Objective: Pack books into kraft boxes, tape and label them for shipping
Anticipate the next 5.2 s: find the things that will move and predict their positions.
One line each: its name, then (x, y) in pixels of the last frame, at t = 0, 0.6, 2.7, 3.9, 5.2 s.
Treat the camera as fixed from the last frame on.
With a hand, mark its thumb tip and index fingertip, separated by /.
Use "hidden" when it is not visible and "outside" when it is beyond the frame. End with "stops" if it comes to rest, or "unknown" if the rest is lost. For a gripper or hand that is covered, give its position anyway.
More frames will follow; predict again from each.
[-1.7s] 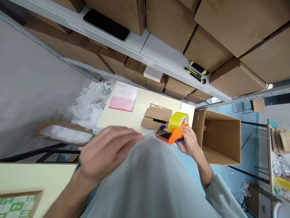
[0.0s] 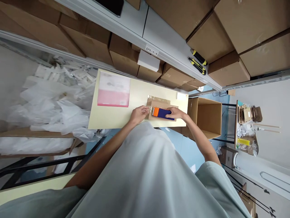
orange and blue tape dispenser: (163, 113) (162, 112) (182, 116) (170, 44) (173, 43)
small kraft box: (161, 110) (161, 110) (161, 110) (161, 110) (164, 99)
left hand: (149, 112)/(149, 110) (149, 107)/(146, 109) (150, 106)/(147, 104) (161, 83)/(161, 80) (150, 109)/(148, 103)
right hand: (166, 116)/(168, 115) (166, 115)/(167, 115) (183, 119)/(182, 119) (177, 53)/(180, 44) (178, 112)/(177, 107)

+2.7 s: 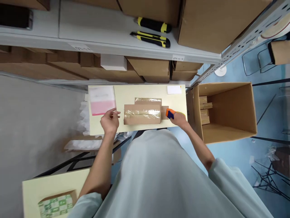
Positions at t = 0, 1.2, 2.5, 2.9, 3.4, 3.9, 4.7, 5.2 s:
orange and blue tape dispenser: (173, 114) (85, 20) (88, 17) stops
small kraft box: (144, 113) (144, 113) (134, 98) (136, 104) (132, 101) (134, 105) (129, 103) (133, 104)
left hand: (117, 111)/(118, 109) (93, 82)/(98, 77) (117, 114)/(117, 107) (120, 121)/(122, 111) (102, 101)/(109, 96) (110, 111)/(110, 103) (115, 116)/(111, 101) (125, 116)/(118, 105)
right hand: (172, 118)/(172, 118) (85, 28)/(89, 11) (150, 112)/(153, 106) (148, 114)/(150, 116) unknown

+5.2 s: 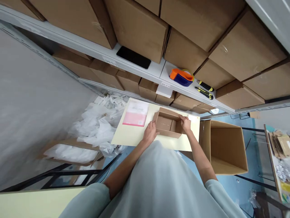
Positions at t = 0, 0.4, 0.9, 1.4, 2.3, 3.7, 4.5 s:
wrapped pink and white book: (136, 113) (137, 113) (138, 114) (145, 99) (174, 122) (169, 124) (169, 124)
left hand: (159, 132)/(157, 122) (138, 113)/(135, 111) (134, 113)/(129, 110) (135, 106)/(132, 101) (170, 119)/(173, 119) (156, 121)/(155, 114) (150, 124)/(150, 125)
right hand: (182, 120)/(178, 116) (177, 120)/(176, 118) (173, 129)/(171, 127) (175, 117)/(173, 114) (189, 130)/(185, 126) (185, 130)/(182, 129) (179, 131)/(177, 128)

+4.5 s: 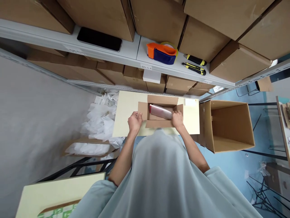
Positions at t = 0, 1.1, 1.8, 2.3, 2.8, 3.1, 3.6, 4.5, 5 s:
orange and blue tape dispenser: (162, 53) (162, 53) (162, 53) (162, 53) (162, 53) (160, 52) (159, 51) (159, 114) (163, 127)
left hand: (141, 113)/(141, 114) (157, 125)/(158, 116) (154, 113)/(147, 94) (150, 110)/(151, 110) (147, 110)/(149, 109) (150, 73)/(154, 69) (150, 71)/(153, 67) (149, 110)/(151, 107) (142, 119)/(146, 121)
right hand: (174, 116)/(172, 114) (174, 119)/(171, 118) (172, 113)/(179, 97) (175, 113)/(174, 113) (172, 110)/(169, 111) (161, 69)/(161, 58) (161, 60)/(163, 52) (160, 125)/(162, 115) (169, 136)/(172, 130)

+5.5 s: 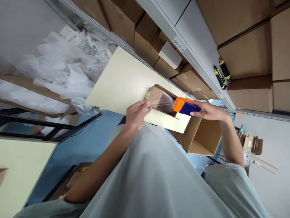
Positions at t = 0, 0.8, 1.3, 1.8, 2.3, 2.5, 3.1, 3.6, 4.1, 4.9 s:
orange and blue tape dispenser: (186, 107) (181, 91) (183, 90) (186, 103) (184, 102) (194, 95) (183, 94) (189, 85) (187, 86) (178, 111)
left hand: (151, 101)/(149, 103) (150, 87)/(149, 92) (153, 83)/(152, 87) (163, 90)/(159, 93) (167, 88)/(163, 90) (169, 85)/(165, 87) (167, 83)/(163, 86) (167, 78)/(164, 81) (164, 80)/(161, 83) (148, 96)/(146, 99)
right hand: (189, 114)/(188, 109) (183, 94)/(182, 95) (186, 92)/(183, 94) (188, 106)/(186, 107) (188, 107)/(184, 106) (196, 101)/(191, 99) (189, 96)/(185, 97) (193, 88)/(189, 88) (191, 88)/(188, 90) (180, 117)/(181, 115)

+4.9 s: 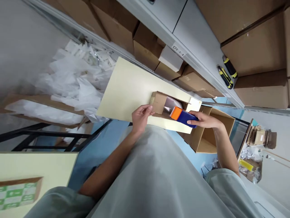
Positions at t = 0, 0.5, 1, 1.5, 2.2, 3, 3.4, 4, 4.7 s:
orange and blue tape dispenser: (184, 117) (172, 106) (167, 104) (171, 105) (172, 105) (180, 106) (179, 101) (173, 94) (164, 93)
small kraft box: (168, 107) (168, 107) (168, 107) (167, 104) (170, 105) (172, 108) (175, 106) (172, 104) (169, 104)
left hand: (153, 106)/(151, 107) (144, 98)/(144, 99) (152, 98)/(151, 98) (165, 120)/(166, 89) (171, 126)/(176, 118) (176, 117)/(182, 113) (182, 116)/(182, 112) (183, 114)/(185, 108) (181, 107)/(184, 105)
right hand: (186, 124)/(186, 121) (172, 111)/(177, 112) (165, 109)/(172, 110) (167, 109)/(172, 110) (165, 110)/(174, 109) (174, 111)/(178, 110) (171, 105)/(176, 104) (162, 97)/(171, 98) (156, 94)/(163, 100)

